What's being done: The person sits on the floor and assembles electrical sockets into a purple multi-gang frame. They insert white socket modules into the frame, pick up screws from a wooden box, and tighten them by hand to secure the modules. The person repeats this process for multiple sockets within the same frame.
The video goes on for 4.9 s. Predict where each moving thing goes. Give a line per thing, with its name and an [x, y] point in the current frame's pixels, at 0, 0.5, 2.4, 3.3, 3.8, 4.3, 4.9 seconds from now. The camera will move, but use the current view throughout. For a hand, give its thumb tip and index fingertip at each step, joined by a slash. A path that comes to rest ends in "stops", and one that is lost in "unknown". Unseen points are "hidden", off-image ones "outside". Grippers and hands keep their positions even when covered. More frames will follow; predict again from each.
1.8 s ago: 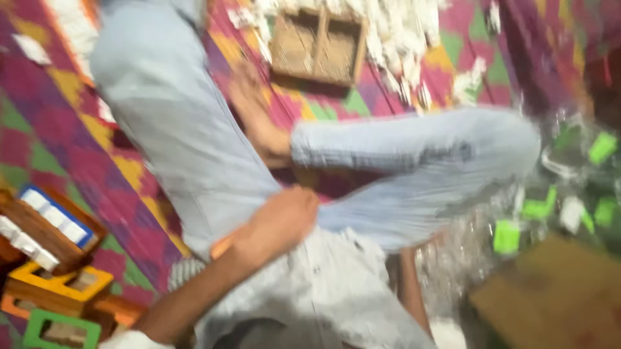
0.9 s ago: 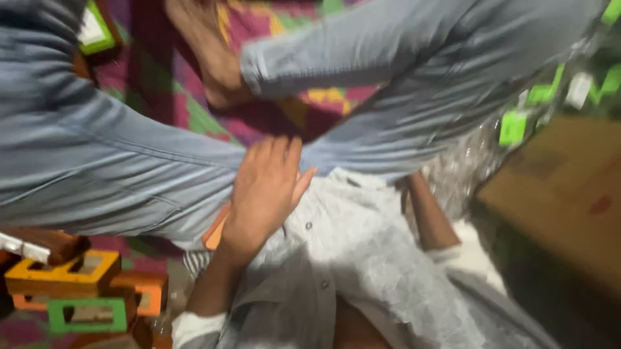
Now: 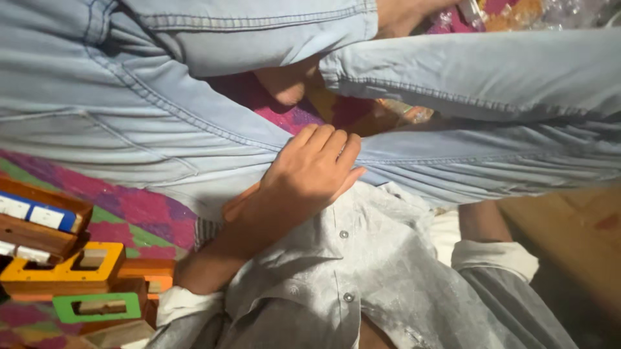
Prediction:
left hand: [358, 172]/[350, 140] [348, 119]/[338, 91] [348, 25]/[334, 22] [378, 32]/outside outside outside outside
right hand: [462, 88]/[477, 77] [474, 18]/[481, 8] outside outside outside outside outside

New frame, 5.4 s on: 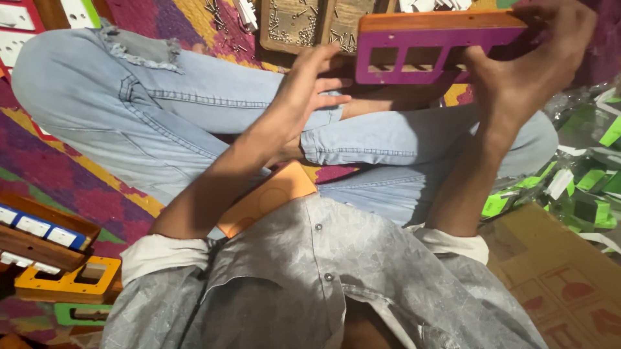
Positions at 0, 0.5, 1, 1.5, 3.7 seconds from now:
purple multi-gang faceplate: [439, 54] [460, 43] [451, 34] [469, 35] [465, 37]
long wooden switchboard base box: [439, 25] [458, 12] [418, 20] [401, 4] [401, 4]
left hand: [329, 46]/[332, 49] [294, 32]/[321, 41] [348, 29]/[362, 30] [348, 31]/[346, 37] outside
right hand: [485, 53]/[524, 17] [501, 50]/[540, 16] [491, 45]/[524, 8] [501, 39]/[539, 10] [496, 34]/[540, 3]

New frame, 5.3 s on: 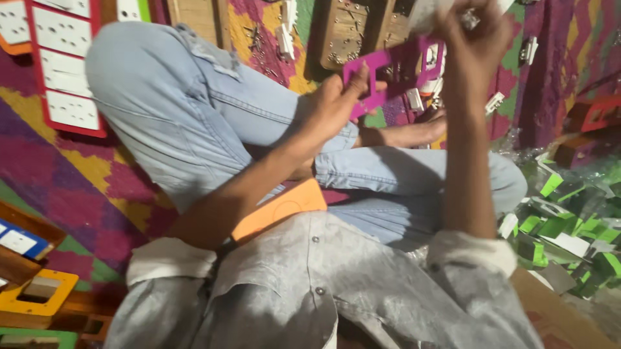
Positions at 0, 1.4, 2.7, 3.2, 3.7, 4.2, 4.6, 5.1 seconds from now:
purple multi-gang faceplate: [394, 74] [395, 90] [398, 101] [415, 96] [412, 98] [395, 101] [391, 102] [402, 54]
white socket module: [470, 17] [393, 84] [357, 93] [370, 99] [367, 103] [363, 98] [368, 93] [342, 46]
left hand: [363, 70]/[367, 88] [395, 93]/[393, 88] [366, 97]/[364, 97] [371, 97]/[376, 92] [371, 101]/[376, 90] [368, 107]/[371, 78] [371, 96]/[374, 70] [343, 40]/[347, 20]
right hand: [429, 34]/[440, 29] outside [417, 69]/[418, 59] [402, 93]/[406, 83] [388, 94]/[392, 86] [378, 95]/[390, 84] [370, 81]/[389, 67] [474, 34]/[488, 19]

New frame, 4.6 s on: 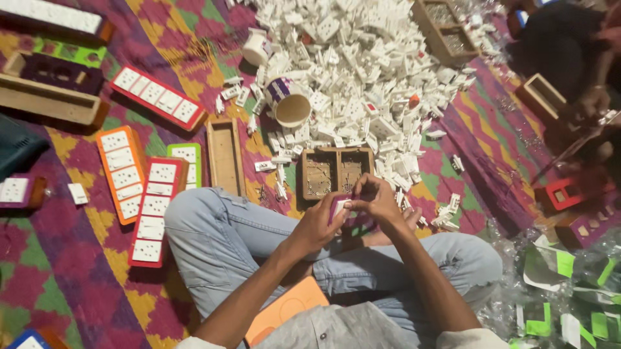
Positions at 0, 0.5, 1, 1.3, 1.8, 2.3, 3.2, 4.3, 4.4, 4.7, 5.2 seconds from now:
purple multi-gang faceplate: [363, 213] [358, 182] [375, 185] [375, 186] [375, 188] [373, 187] [364, 188] [355, 161] [373, 168] [414, 191] [355, 156]
white socket module: [342, 209] [317, 186] [331, 186] [331, 186] [330, 189] [328, 187] [317, 186] [331, 195] [340, 201] [344, 220] [308, 197]
left hand: [344, 211]/[342, 195] [316, 182]/[317, 172] [345, 208]/[332, 173] [345, 210]/[330, 178] [348, 214]/[328, 176] [346, 211]/[325, 172] [343, 208]/[315, 174] [321, 201]/[331, 192] [329, 214]/[345, 201] [336, 232]/[355, 211] [299, 212]/[319, 192]
right hand: [344, 204]/[354, 192] [396, 160]/[404, 152] [408, 170]/[410, 167] [411, 172]/[413, 168] [409, 173]/[407, 171] [408, 174]/[407, 172] [401, 177]/[397, 176] [388, 173]/[369, 179] [363, 177]/[355, 184] [277, 149]/[277, 146] [239, 110]/[235, 103]

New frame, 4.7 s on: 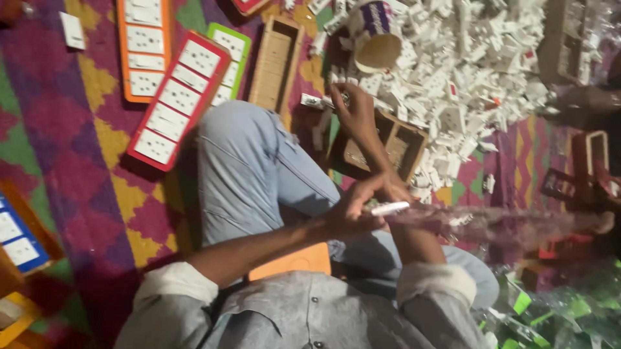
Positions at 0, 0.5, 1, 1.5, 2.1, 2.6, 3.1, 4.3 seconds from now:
purple multi-gang faceplate: [485, 221] [457, 162] [429, 153] [380, 118] [355, 128] [350, 125] [351, 121] [356, 152]
white socket module: [389, 209] [371, 174] [362, 171] [347, 167] [338, 173] [338, 171] [340, 173] [353, 174]
left hand: [383, 222]/[399, 202] [361, 191]/[378, 171] [344, 184]/[366, 163] [334, 151]/[353, 156] [329, 140]/[350, 154] [322, 137]/[347, 146] [323, 140]/[348, 141] [330, 143]/[357, 145]
right hand: [330, 86]/[330, 82] [307, 16]/[307, 4] [309, 13]/[314, 3] [385, 153]/[385, 148] [370, 180]/[373, 170] [363, 179]/[367, 169] [369, 181]/[374, 170] [366, 181]/[374, 174]

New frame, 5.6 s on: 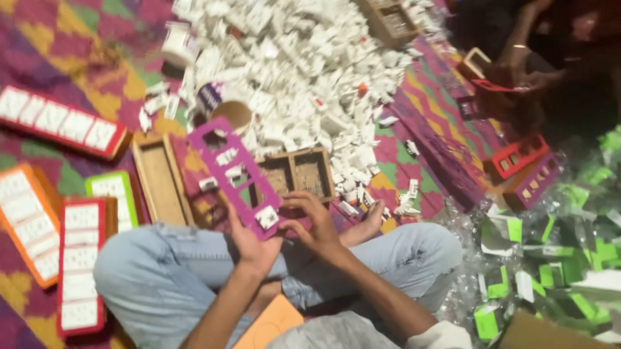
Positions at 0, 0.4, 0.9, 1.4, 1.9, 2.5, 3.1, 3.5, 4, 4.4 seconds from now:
purple multi-gang faceplate: [237, 177] [234, 176] [234, 177] [233, 179] [235, 174] [292, 168] [277, 179] [273, 180] stops
white socket module: [266, 218] [262, 215] [261, 214] [261, 215] [262, 214] [282, 215] [287, 226] stops
left hand: [228, 203]/[259, 188] [225, 201]/[255, 187] [224, 201]/[257, 189] [221, 203]/[256, 189] [223, 201]/[252, 186] [272, 205]/[261, 201] [289, 217]/[287, 202] stops
right hand: [284, 226]/[283, 208] [280, 223]/[280, 206] [278, 224]/[276, 207] [279, 225]/[277, 206] [277, 225]/[283, 206] [288, 215]/[284, 190] [295, 220]/[290, 189] [293, 221]/[287, 192] [293, 214]/[285, 193] [294, 210]/[285, 196]

